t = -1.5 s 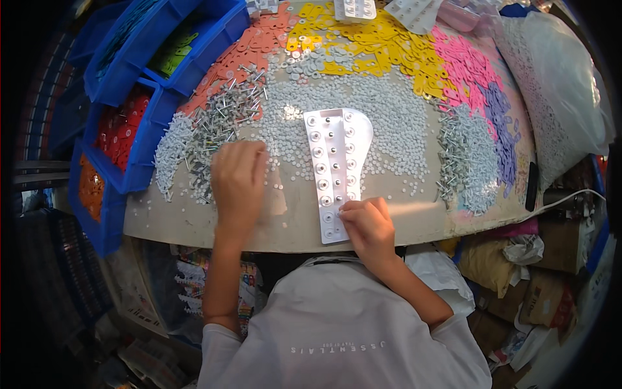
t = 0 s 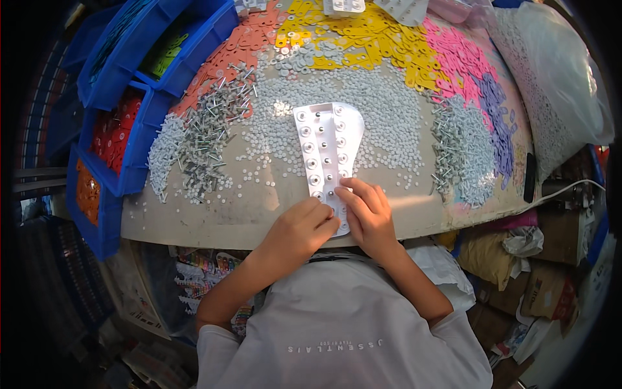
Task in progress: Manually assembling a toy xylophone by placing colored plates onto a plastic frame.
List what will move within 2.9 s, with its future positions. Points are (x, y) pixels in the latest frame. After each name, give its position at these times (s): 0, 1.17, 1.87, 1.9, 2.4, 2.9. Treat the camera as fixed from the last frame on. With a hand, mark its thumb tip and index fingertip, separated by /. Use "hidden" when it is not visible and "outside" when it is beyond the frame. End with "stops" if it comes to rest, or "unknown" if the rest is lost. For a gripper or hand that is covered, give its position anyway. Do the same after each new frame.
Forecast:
small white plastic ring: hidden hidden (310, 104) (312, 111) (313, 125) hidden
small white plastic ring: hidden hidden (351, 90) (351, 99) (344, 122) (342, 122)
left hand: (326, 232)/(333, 224) (306, 73)/(305, 71) (306, 105)/(306, 97) (305, 114)/(306, 105) (312, 129)/(311, 125) (309, 127)/(305, 118)
right hand: (349, 207)/(341, 190) (352, 54)/(351, 50) (357, 85)/(358, 80) (358, 97)/(358, 91) (350, 125)/(352, 118) (355, 108)/(350, 101)

